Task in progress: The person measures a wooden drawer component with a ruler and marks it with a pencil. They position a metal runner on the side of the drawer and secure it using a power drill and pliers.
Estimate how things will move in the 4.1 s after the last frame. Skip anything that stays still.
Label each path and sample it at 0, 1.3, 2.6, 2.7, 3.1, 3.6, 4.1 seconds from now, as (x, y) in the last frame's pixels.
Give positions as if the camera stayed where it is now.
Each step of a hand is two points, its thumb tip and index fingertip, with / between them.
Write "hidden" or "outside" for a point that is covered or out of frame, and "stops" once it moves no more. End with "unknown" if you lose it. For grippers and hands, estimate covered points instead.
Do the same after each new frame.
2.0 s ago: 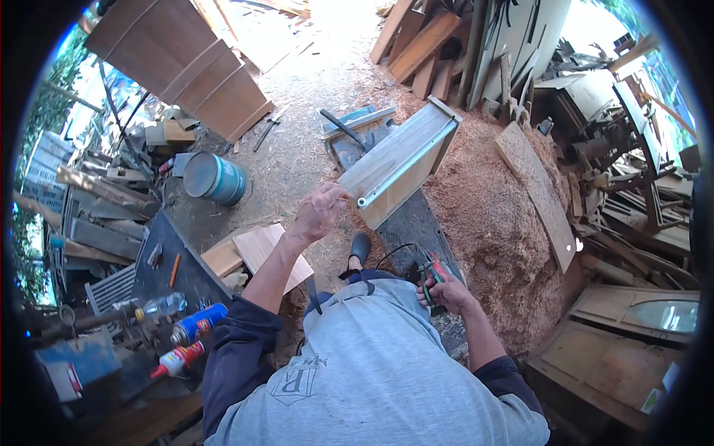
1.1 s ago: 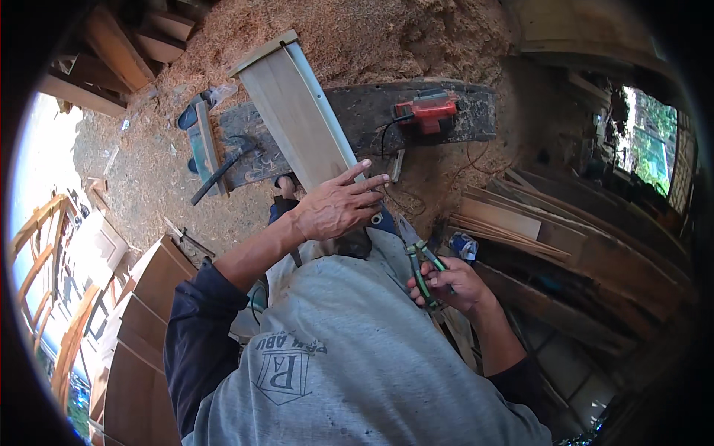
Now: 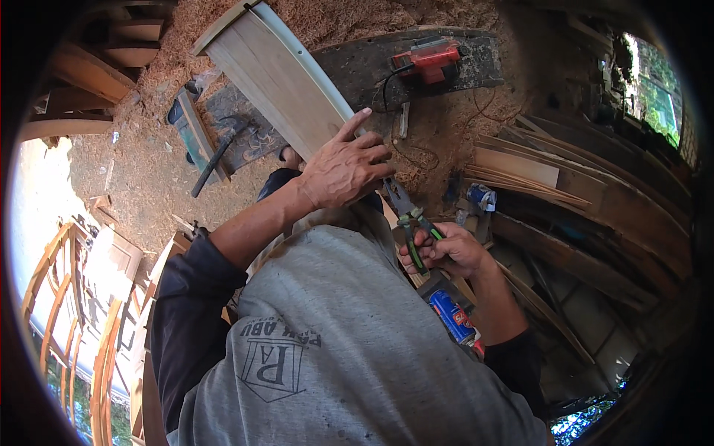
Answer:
wooden drawer with white runner: (284, 89) (303, 97) (298, 107) (298, 107) (301, 114) stops
green-handled pliers: (409, 220) (372, 214) (396, 217) (402, 216) (405, 210) (400, 208) (395, 205)
left hand: (378, 182)/(390, 171) (381, 173)/(387, 167) (403, 223)/(400, 234) (404, 221)/(400, 232) (405, 216)/(406, 229) (409, 216)/(404, 235) (409, 220)/(403, 238)
right hand: (434, 257)/(420, 241) (452, 255)/(437, 239) (423, 265)/(409, 247) (426, 262)/(413, 246) (433, 258)/(418, 243) (432, 260)/(420, 248) (436, 266)/(418, 248)

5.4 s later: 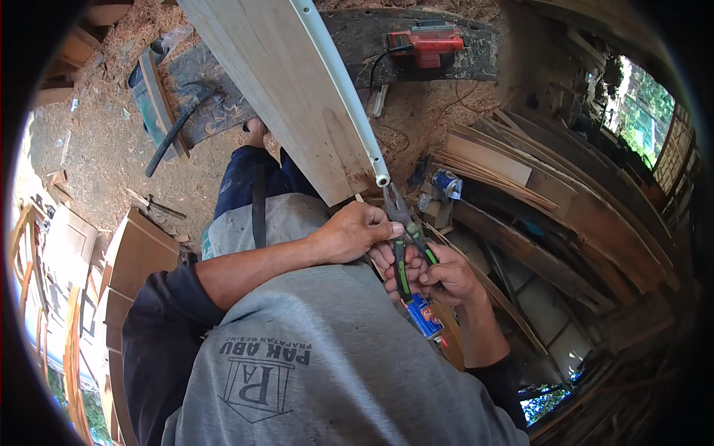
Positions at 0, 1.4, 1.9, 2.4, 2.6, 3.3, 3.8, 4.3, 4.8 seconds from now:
wooden drawer with white runner: (288, 89) (302, 56) (293, 61) (290, 49) stops
green-handled pliers: (405, 230) hidden (146, 106) stops
left hand: (403, 226)/(391, 243) (190, 84)/(177, 78) (220, 65)/(203, 36) (340, 102)/(362, 74) (342, 103)/(362, 74) (348, 99)/(359, 75) (355, 96)/(349, 84) (352, 100)/(364, 75) (355, 99)/(360, 79)
right hand: (425, 282)/(406, 260) (389, 179)/(402, 188) (382, 182)/(400, 185) (383, 180)/(398, 182) (384, 181)/(397, 185) (378, 181)/(402, 179) (382, 177)/(406, 180) (377, 177)/(400, 176) (380, 185)/(399, 181)

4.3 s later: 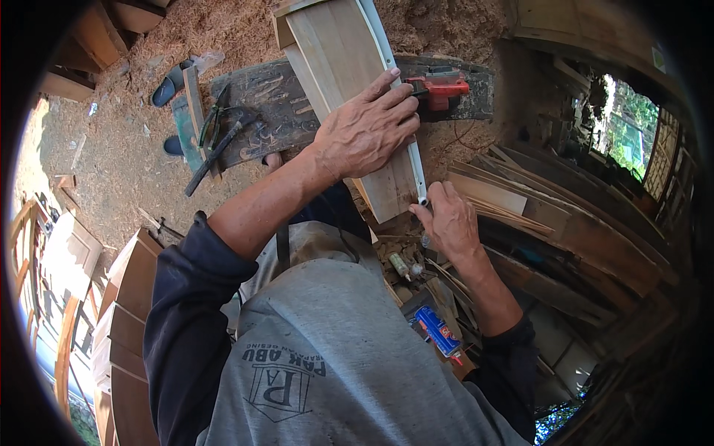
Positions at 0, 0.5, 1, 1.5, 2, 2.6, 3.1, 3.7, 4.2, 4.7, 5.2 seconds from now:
wooden drawer with white runner: (355, 89) (351, 88) (353, 87) (352, 90) (355, 98) (344, 102) (355, 109) (343, 108) (335, 103) (351, 88) (365, 109)
green-handled pliers: (213, 116) (213, 116) (213, 116) hidden hidden (214, 137) (425, 248) (427, 239) (430, 241) (436, 260) (407, 243)
left hand: (405, 137)/(412, 117) (406, 136)/(409, 120) (412, 135)/(415, 119) (413, 136)/(405, 123) (226, 94)/(205, 84) (221, 142)/(217, 132) (433, 257)/(428, 246) (432, 243)/(415, 258) (434, 243)/(415, 260) (427, 220)/(410, 213) (434, 267)/(422, 243)
right hand: (415, 201)/(431, 200) (416, 208)/(430, 205) (433, 208)/(435, 202) (418, 209)/(431, 206) (422, 209)/(431, 209) (368, 260)/(383, 237) (431, 295)/(417, 274) (466, 275)/(433, 262) (476, 263)/(441, 256) (485, 286)/(440, 267) (417, 262)/(428, 244)

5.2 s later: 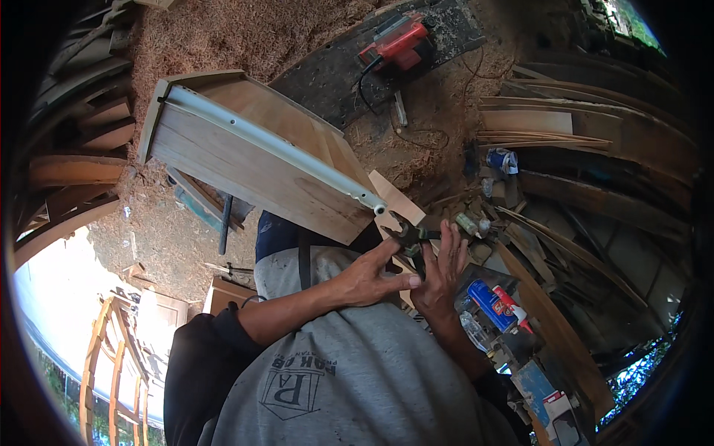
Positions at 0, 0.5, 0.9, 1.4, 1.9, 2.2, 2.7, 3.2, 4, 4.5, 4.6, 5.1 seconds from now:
wooden drawer with white runner: (262, 162) (269, 162) (264, 165) (262, 168) (254, 171) (254, 175) (251, 176) (255, 175) (260, 170) (274, 167) (275, 168) (276, 145)
green-handled pliers: (413, 236) (406, 210) (403, 199) (393, 207) (396, 204) (395, 211) (393, 210) (397, 203) (403, 187) (415, 200) (413, 202) (429, 202)
left hand: (416, 275)/(411, 243) (397, 217)/(409, 221) (394, 210)/(409, 213) (337, 216)/(336, 184) (333, 187)/(318, 149) (335, 187)/(316, 150) (332, 187)/(315, 151) (335, 186)/(318, 149) (338, 180)/(321, 143) (350, 178)/(343, 143) (361, 188)/(366, 156) (378, 199)/(388, 189)
right hand: (416, 263)/(423, 240) (424, 226)/(425, 210) (422, 214)/(417, 199) (409, 219)/(404, 199) (408, 219)/(406, 202) (407, 227)/(404, 211) (404, 231)/(402, 212) (411, 224)/(409, 207) (423, 202)/(422, 186) (430, 216)/(430, 198) (428, 218)/(427, 202) (426, 225)/(432, 205)

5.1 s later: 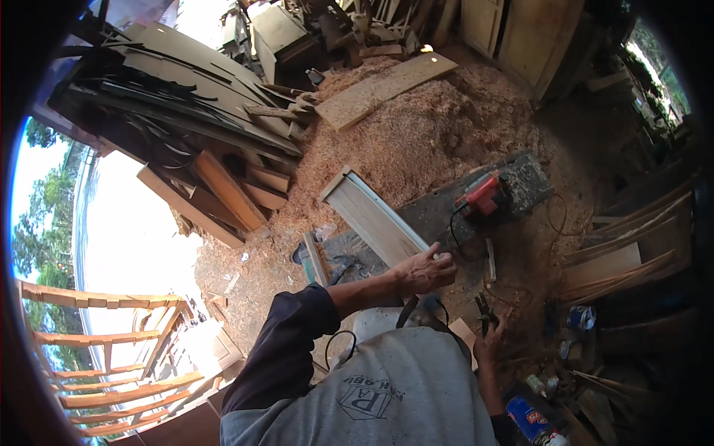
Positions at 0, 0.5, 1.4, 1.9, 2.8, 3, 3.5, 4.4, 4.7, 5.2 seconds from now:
green-handled pliers: (486, 316) (478, 313) (469, 299) (461, 287) (457, 288) (457, 292) (474, 300) (440, 239) (436, 225) hidden
left hand: (435, 284)/(443, 277) (440, 269)/(445, 262) (442, 279)/(446, 270) (432, 272)/(438, 254) (434, 274)/(437, 256) (435, 272)/(446, 260) (435, 274)/(439, 269) (431, 282)/(429, 277) (440, 281)/(441, 273) (451, 282)/(450, 278)
right hand: (482, 335)/(490, 320) (475, 334)/(483, 319) (464, 319)/(467, 313) (461, 307)/(472, 283) (458, 304)/(459, 277) (457, 310)/(461, 286) (462, 319)/(481, 299) (433, 253)/(437, 235) (438, 239)/(443, 225) (453, 279)/(459, 269)

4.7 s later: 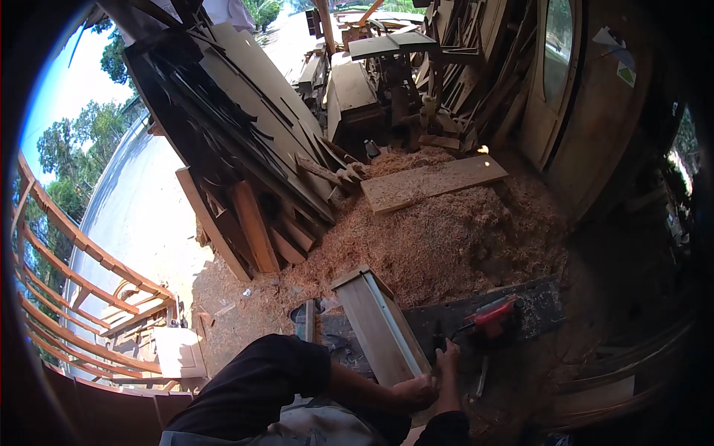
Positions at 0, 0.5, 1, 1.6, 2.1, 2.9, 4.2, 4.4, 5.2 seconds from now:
left hand: (421, 397)/(425, 390) (432, 400)/(432, 396) (409, 353)/(417, 346) (408, 356)/(412, 350) (404, 355)/(411, 351) (404, 356)/(411, 351) (408, 363)/(411, 349) stops
right hand: (437, 352)/(446, 340) (434, 400)/(443, 392) (427, 394)/(438, 395) (428, 398)/(436, 401) (426, 398)/(437, 399) (432, 403)/(444, 404) (424, 399)/(439, 402) (429, 400)/(442, 404) (423, 400)/(439, 402)

